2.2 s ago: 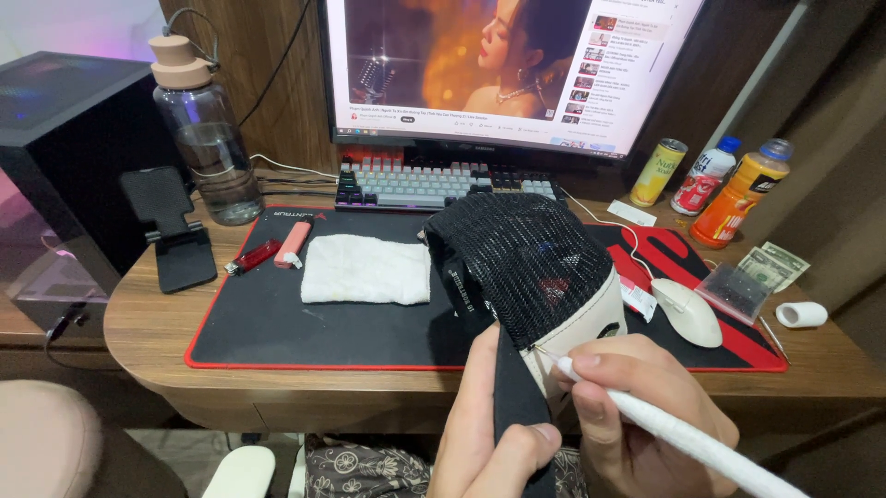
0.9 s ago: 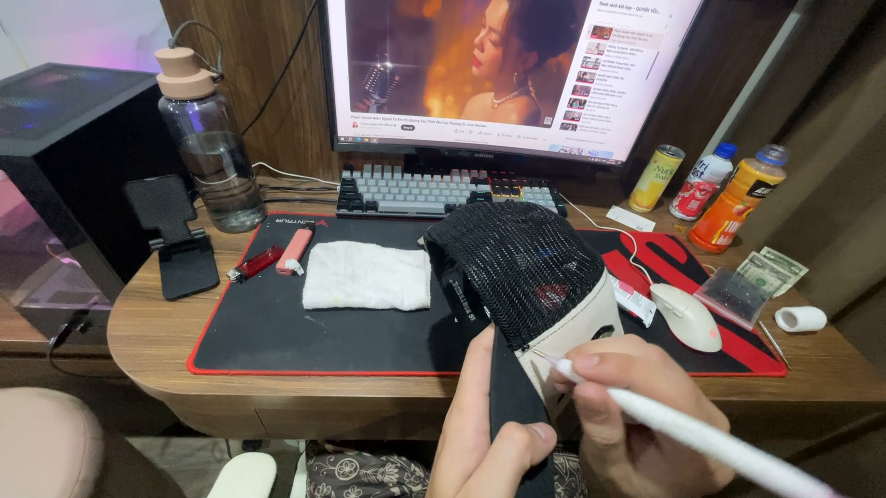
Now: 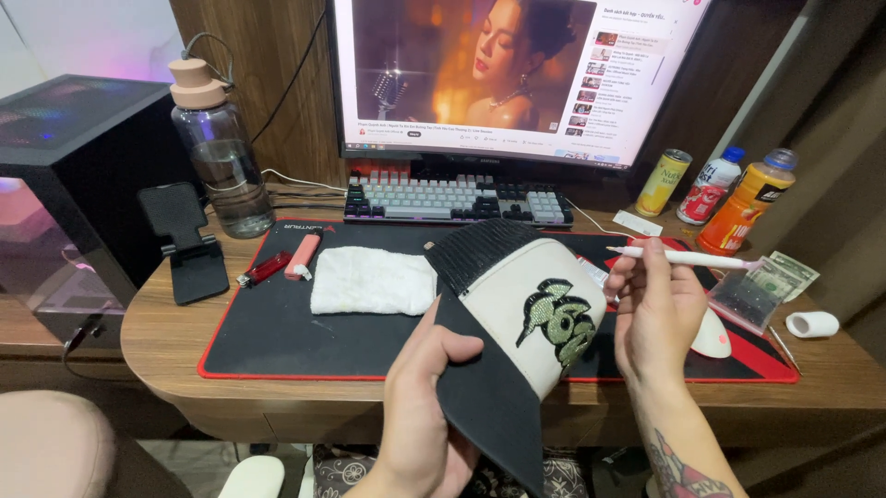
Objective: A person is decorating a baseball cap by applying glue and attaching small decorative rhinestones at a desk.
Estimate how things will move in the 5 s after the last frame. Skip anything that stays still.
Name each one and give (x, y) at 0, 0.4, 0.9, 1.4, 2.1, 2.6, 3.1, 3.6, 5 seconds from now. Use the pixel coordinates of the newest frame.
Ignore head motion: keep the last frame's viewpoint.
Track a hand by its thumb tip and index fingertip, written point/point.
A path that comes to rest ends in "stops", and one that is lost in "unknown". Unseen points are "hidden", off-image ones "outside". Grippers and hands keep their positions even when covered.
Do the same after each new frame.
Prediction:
black and white trucker cap: (509, 332) (516, 328) (424, 271) (374, 239) (395, 250) (399, 250) (506, 321) (537, 320) (534, 321)
white rhinestone picker pen: (682, 257) (672, 264) (595, 279) (554, 285) (549, 287) (551, 287) (743, 349) (693, 425) (681, 423)
left hand: (471, 344)/(484, 292) (455, 335)/(472, 297) (396, 297)/(390, 251) (357, 284)/(338, 219) (379, 291)/(358, 223) (384, 294)/(366, 223) (504, 375)/(467, 300) (552, 431)/(516, 327) (549, 431)/(516, 325)
right hand: (655, 241)/(636, 249) (638, 249)/(624, 254) (559, 280)/(554, 281) (526, 301)/(522, 308) (522, 304)/(520, 310) (526, 302)/(522, 308) (642, 319)/(637, 317) (596, 369)/(595, 360) (580, 367)/(578, 353)

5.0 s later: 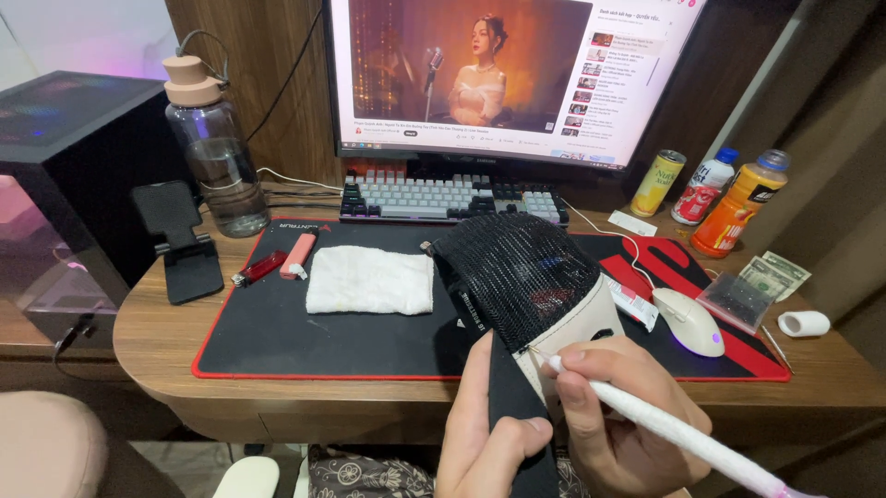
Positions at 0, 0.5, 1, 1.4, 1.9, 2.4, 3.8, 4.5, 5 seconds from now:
black and white trucker cap: (526, 325) (527, 327) (526, 328) (523, 333) (443, 286) (393, 256) (409, 263) (429, 272) (520, 323)
white rhinestone picker pen: (671, 427) (671, 425) (687, 428) (738, 350) (640, 275) (557, 284) (539, 289) (627, 264) (689, 389)
left hand: (541, 435)/(509, 328) (539, 435)/(511, 327) (542, 434)/(516, 325) (505, 384)/(486, 299) (412, 296)/(415, 267) (357, 274)/(363, 271) (373, 286)/(368, 246) (416, 307)/(420, 273) (528, 419)/(498, 329)
right hand: (571, 371)/(570, 357) (572, 367)/(567, 357) (576, 369)/(575, 360) (655, 321)/(643, 314) (607, 265)/(597, 267) (524, 300)/(520, 302) (511, 305)/(511, 311) (583, 268)/(571, 270) (592, 348)/(582, 342)

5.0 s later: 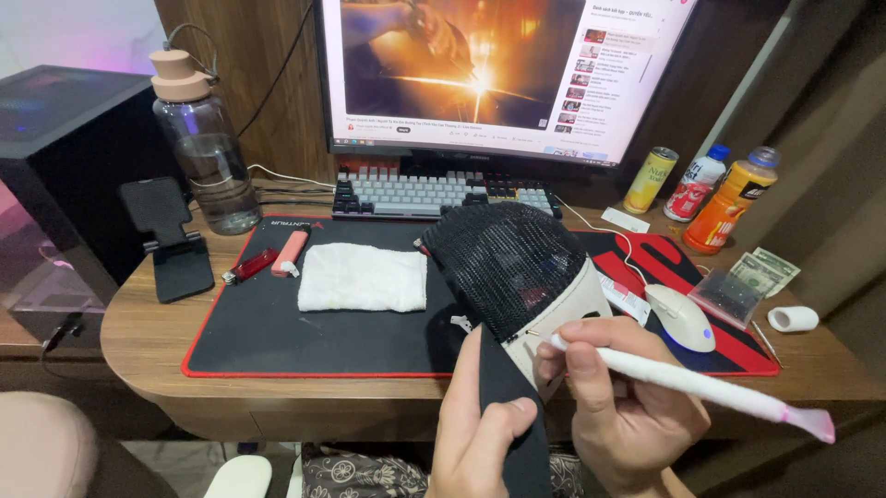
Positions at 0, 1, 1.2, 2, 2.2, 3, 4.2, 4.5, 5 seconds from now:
black and white trucker cap: (512, 315) (523, 316) (522, 316) (522, 320) (520, 319) (517, 323) (401, 254) (381, 242) (396, 248)
white rhinestone picker pen: (678, 379) (673, 415) (673, 413) (680, 412) (680, 412) (715, 357) (551, 278) (544, 277) (533, 281)
left hand: (520, 411)/(490, 321) (533, 433)/(497, 336) (533, 432)/(499, 336) (532, 429)/(503, 333) (532, 427)/(514, 323) (508, 386)/(492, 306) (347, 267)/(358, 269) (323, 263)/(326, 238) (339, 263)/(353, 253)
right hand: (582, 339)/(573, 333) (584, 358)/(573, 354) (582, 356)/(572, 350) (578, 351)/(569, 345) (579, 350)/(566, 347) (622, 322)/(611, 324) (516, 289)/(512, 294) (514, 295)/(510, 302) (507, 297)/(504, 307)

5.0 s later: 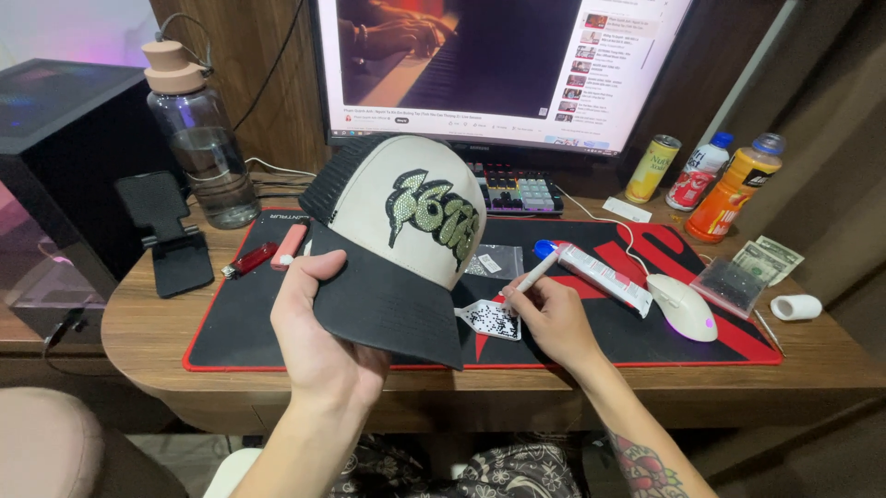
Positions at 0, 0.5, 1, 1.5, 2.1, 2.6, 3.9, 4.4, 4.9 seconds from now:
black and white trucker cap: (395, 242) (405, 249) (411, 249) (458, 275) (518, 298) stops
white rhinestone picker pen: (534, 274) (534, 274) (538, 274) (685, 278) (686, 369) (686, 377) stops
left hand: (337, 257)/(351, 247) (345, 261)/(357, 259) (351, 262)/(357, 268) (457, 324)/(455, 260) (526, 385)/(546, 307) (531, 390)/(547, 307) stops
right hand: (508, 290)/(505, 300) (507, 290)/(505, 301) (511, 289)/(507, 296) (623, 266)/(607, 270) (594, 329)/(588, 326) stops

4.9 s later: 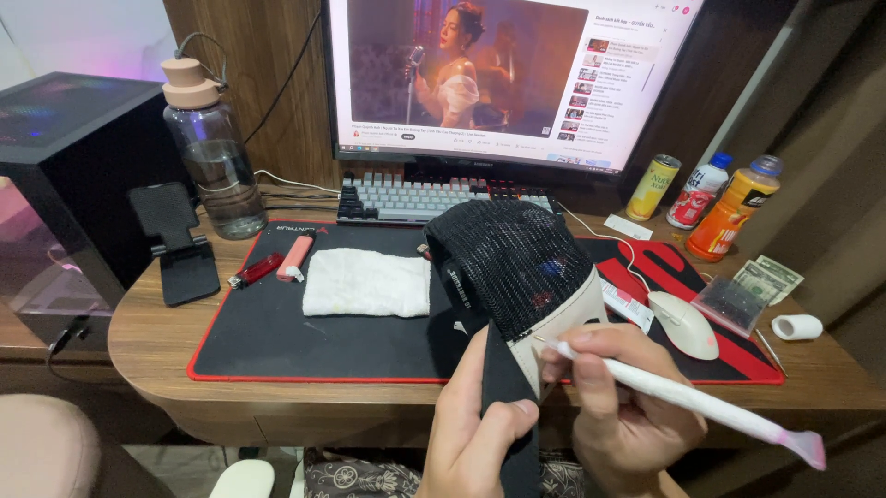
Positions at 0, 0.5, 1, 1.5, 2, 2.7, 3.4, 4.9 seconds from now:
black and white trucker cap: (515, 313) (509, 337) (473, 313) (443, 295) (426, 289) (385, 258) (404, 266) (418, 276)
white rhinestone picker pen: (678, 394) (717, 345) (719, 302) (675, 285) (618, 280) (548, 286) (540, 289) (548, 296)
left hand: (527, 406)/(547, 321) (481, 359)/(486, 301) (436, 319)/(435, 327) (419, 309)/(417, 291) (433, 324)/(420, 270) (366, 292)/(364, 260) (383, 295)/(383, 258) (398, 301)/(398, 267)
right hand: (589, 349)/(580, 344) (648, 320)/(627, 316) (667, 276)/(649, 282) (625, 265)/(607, 271) (583, 269)/(572, 273) (518, 302)/(513, 309) (512, 305)/(508, 315) (522, 309)/(517, 324)

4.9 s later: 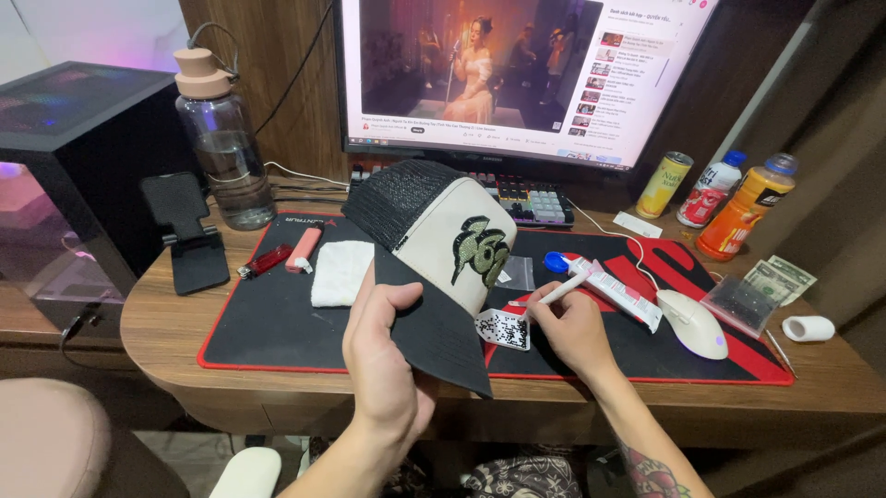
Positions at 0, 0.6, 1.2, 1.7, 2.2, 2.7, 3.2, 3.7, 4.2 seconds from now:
black and white trucker cap: (432, 268) (434, 270) (435, 271) (437, 270) (475, 293) (530, 321) stops
white rhinestone picker pen: (559, 292) (556, 294) (559, 293) (558, 292) (655, 282) (686, 420) (669, 427) stops
left hand: (412, 292)/(412, 259) (414, 293)/(412, 255) (416, 293)/(414, 252) (416, 294)/(416, 259) (462, 326)/(455, 270) (536, 413)/(514, 325) (545, 425)/(537, 322) stops
right hand: (533, 304)/(528, 319) (533, 306)/(526, 316) (535, 306)/(528, 316) (533, 305)/(527, 318) (619, 282)/(604, 277) (586, 359)/(589, 348) (577, 361)/(577, 351) stops

